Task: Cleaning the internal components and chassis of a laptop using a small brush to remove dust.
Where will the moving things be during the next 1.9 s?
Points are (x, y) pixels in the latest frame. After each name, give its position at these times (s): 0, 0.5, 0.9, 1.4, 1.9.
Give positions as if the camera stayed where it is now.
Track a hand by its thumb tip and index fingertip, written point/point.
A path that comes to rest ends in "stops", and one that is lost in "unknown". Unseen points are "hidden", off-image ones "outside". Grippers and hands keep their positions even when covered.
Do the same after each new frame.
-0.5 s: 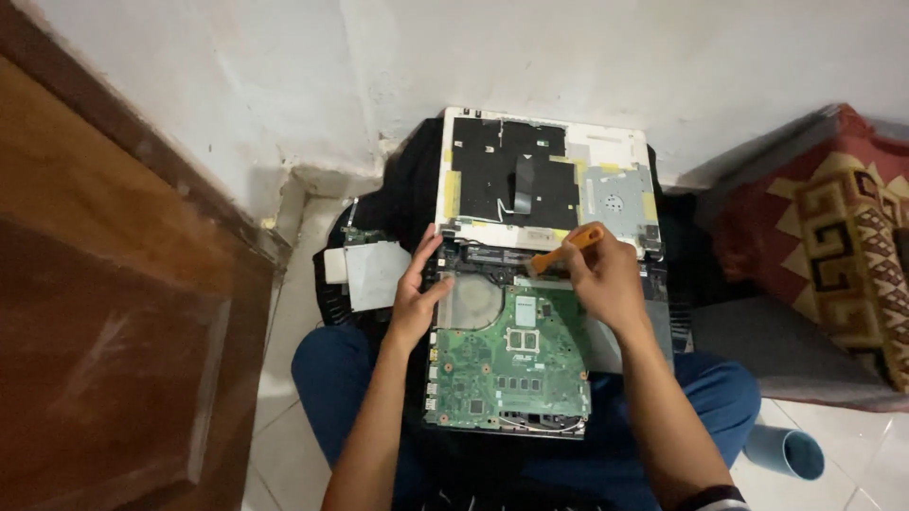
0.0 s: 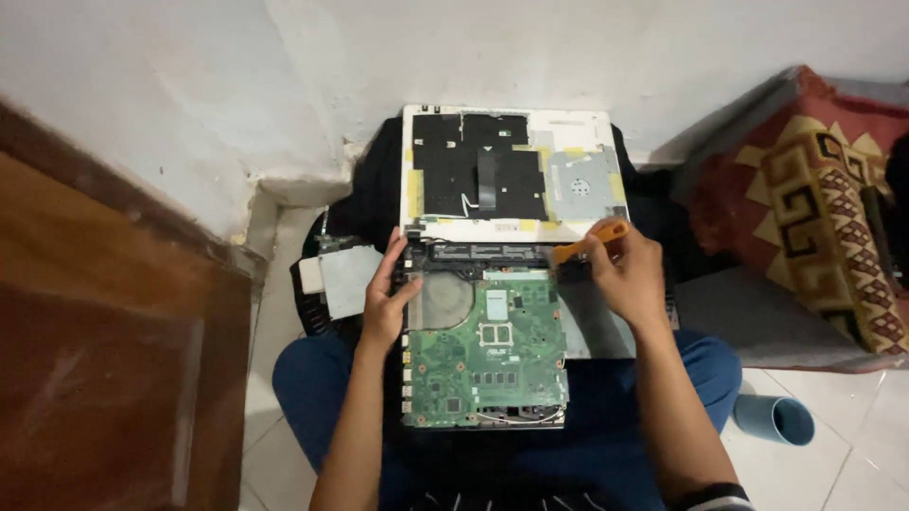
small orange-handled brush: (588, 243) (627, 257) (661, 266) (675, 269) (670, 253)
right hand: (589, 239)/(584, 237) (630, 254)/(626, 250) (676, 260)/(672, 256) (683, 263)/(682, 261) (684, 244)/(681, 243)

